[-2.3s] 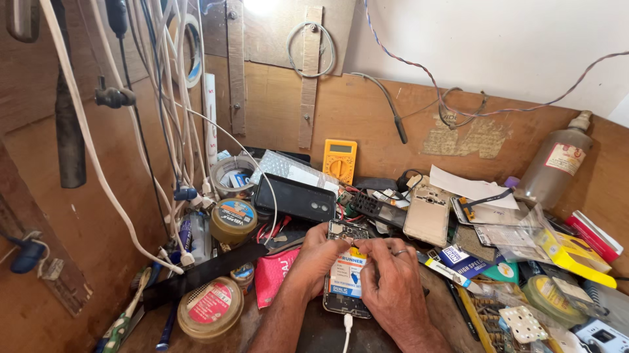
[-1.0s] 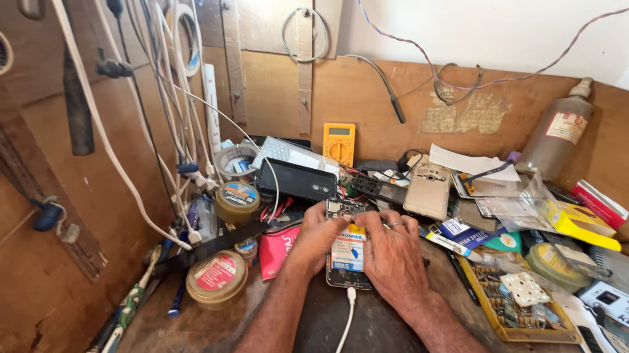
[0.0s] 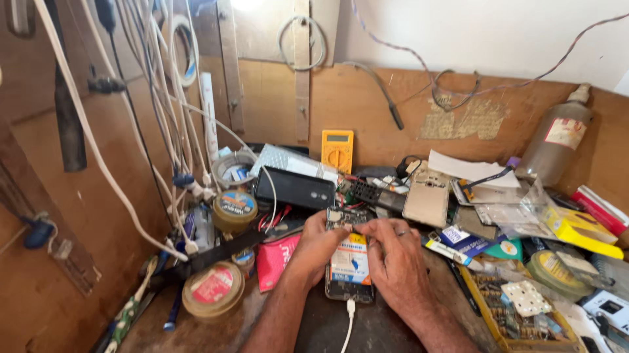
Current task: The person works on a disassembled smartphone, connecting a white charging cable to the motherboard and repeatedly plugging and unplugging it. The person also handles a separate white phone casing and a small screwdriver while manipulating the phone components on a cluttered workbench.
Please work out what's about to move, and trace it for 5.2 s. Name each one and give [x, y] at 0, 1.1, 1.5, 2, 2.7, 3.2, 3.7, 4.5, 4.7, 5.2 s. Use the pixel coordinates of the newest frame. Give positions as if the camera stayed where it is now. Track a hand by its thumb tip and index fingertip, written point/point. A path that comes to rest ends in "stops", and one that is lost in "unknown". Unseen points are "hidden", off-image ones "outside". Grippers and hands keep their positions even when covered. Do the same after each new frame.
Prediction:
right hand: [376, 242]/[367, 230] [385, 237]/[374, 226] [377, 239]/[369, 229] [375, 246]/[364, 233] [385, 232]/[377, 227] [371, 243]/[363, 233] [381, 235]/[375, 228] [365, 228]/[375, 220] [364, 232]/[375, 223] [364, 233]/[377, 224]

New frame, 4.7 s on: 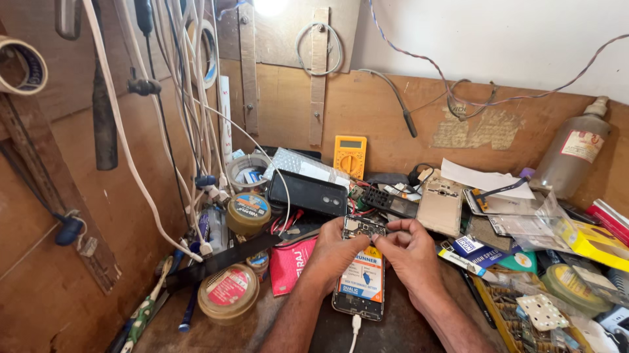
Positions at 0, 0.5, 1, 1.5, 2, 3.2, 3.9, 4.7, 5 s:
left hand: [370, 239]/[369, 227] [369, 239]/[370, 228] [369, 239]/[370, 229] [365, 230]/[368, 227] [364, 231]/[369, 226] [369, 239]/[370, 228] [369, 239]/[371, 229] [367, 234]/[369, 225] [361, 228]/[365, 225]
right hand: [376, 237]/[386, 228] [375, 238]/[389, 229] [384, 234]/[391, 229] [378, 237]/[389, 229] [377, 236]/[387, 229] [376, 236]/[388, 227] [375, 237]/[387, 227] [392, 237]/[401, 226] [384, 246]/[387, 233]

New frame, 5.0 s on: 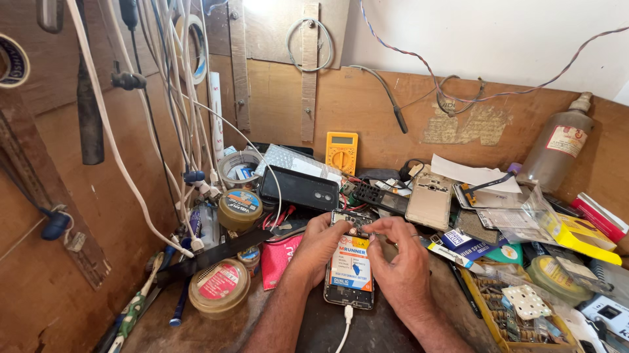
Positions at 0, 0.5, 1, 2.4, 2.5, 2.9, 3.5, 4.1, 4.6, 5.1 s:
right hand: [374, 241]/[376, 229] [370, 248]/[363, 234] [363, 254]/[357, 240] [371, 255]/[362, 239] [368, 256]/[361, 240] [374, 253]/[363, 239] [382, 250]/[372, 237] [368, 257]/[359, 244] [378, 250]/[368, 237] [378, 251]/[367, 237]

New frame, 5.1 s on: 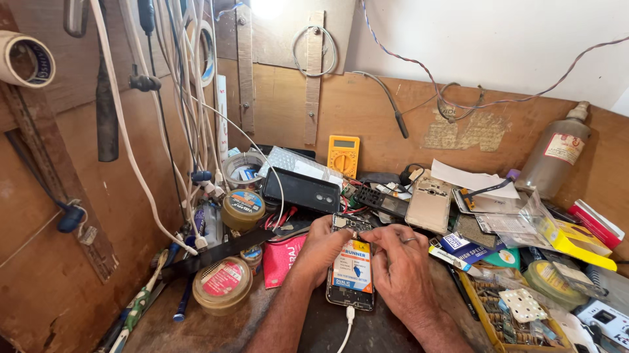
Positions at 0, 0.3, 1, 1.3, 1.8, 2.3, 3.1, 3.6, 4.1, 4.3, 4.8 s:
opened smartphone with exposed battery: [352, 263] [350, 262] [350, 265] [349, 259] [342, 236] [343, 213] [353, 201] [361, 196] [364, 196] stops
white charging cable: [348, 331] [348, 331] [348, 331] [348, 331] [361, 306] [364, 289] [375, 288] [380, 285] stops
small yellow-green screwdriver: hidden hidden [390, 245] [399, 246] [392, 240] [406, 250] [429, 267] hidden hidden hidden hidden
left hand: [352, 230]/[357, 224] [351, 231]/[355, 224] [350, 233]/[353, 225] [351, 227]/[355, 221] [334, 207]/[343, 200] [338, 190]/[354, 192] [322, 179]/[365, 180] [331, 175]/[370, 176] [335, 172]/[372, 174] [334, 173]/[371, 172] [338, 170]/[376, 172]
right hand: [381, 250]/[370, 237] [377, 254]/[366, 240] [370, 259]/[364, 246] [397, 239]/[392, 228] [366, 245]/[367, 233] [387, 227]/[381, 241] [380, 235]/[376, 258] [386, 230]/[383, 254] [388, 228]/[387, 252] stops

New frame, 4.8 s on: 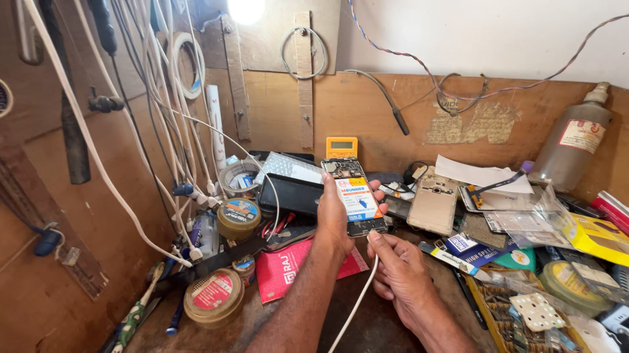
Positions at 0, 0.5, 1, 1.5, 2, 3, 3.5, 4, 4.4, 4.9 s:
opened smartphone with exposed battery: [354, 197] [353, 197] [352, 196] [337, 177] [342, 206] [332, 229] [358, 246] [358, 250] [359, 255] [359, 256]
white charging cable: [359, 299] [360, 299] [360, 300] [352, 296] [344, 286] hidden hidden hidden hidden hidden
left hand: [323, 174]/[364, 173] [322, 175]/[360, 174] [322, 176]/[357, 174] [301, 158]/[341, 157] [316, 188]/[352, 184] [296, 209]/[351, 206] [348, 218]/[363, 215] [354, 221]/[354, 210] [356, 225]/[357, 211] [357, 225]/[357, 212]
right hand: [375, 233]/[374, 257] [374, 234]/[373, 257] [374, 233]/[373, 258] [371, 235]/[364, 257] [371, 240]/[365, 253] [364, 255]/[364, 240] [394, 231]/[395, 224] [379, 235]/[382, 217] [377, 242]/[378, 224] [372, 246]/[366, 224]

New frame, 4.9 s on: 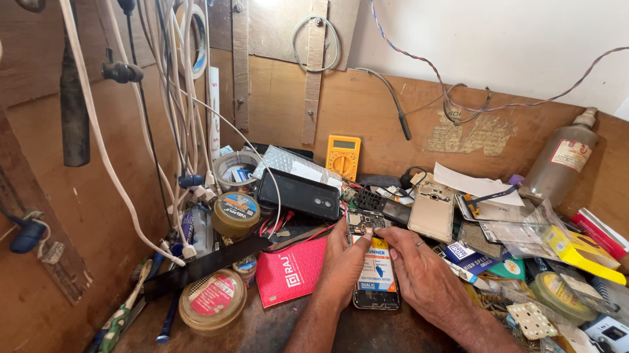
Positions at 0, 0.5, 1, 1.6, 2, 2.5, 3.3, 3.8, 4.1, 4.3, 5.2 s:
opened smartphone with exposed battery: [372, 263] [373, 266] [380, 265] [351, 212] [347, 219] [356, 221] stops
left hand: [371, 231]/[369, 216] [371, 236]/[368, 226] [388, 235]/[386, 228] [347, 208]/[338, 195] [351, 225]/[340, 203] [355, 236]/[344, 201] [356, 237]/[348, 204] [355, 235]/[342, 202] [355, 235]/[343, 202] [355, 234]/[341, 202] [356, 234]/[347, 201]
right hand: [390, 254]/[385, 230] [392, 260]/[382, 236] [398, 212]/[393, 227] [389, 225]/[385, 225] [390, 228]/[396, 231] [380, 239]/[382, 233] [367, 242]/[374, 235] [367, 241]/[369, 235] [366, 241]/[369, 236] [366, 241]/[369, 237] [366, 243]/[374, 238]

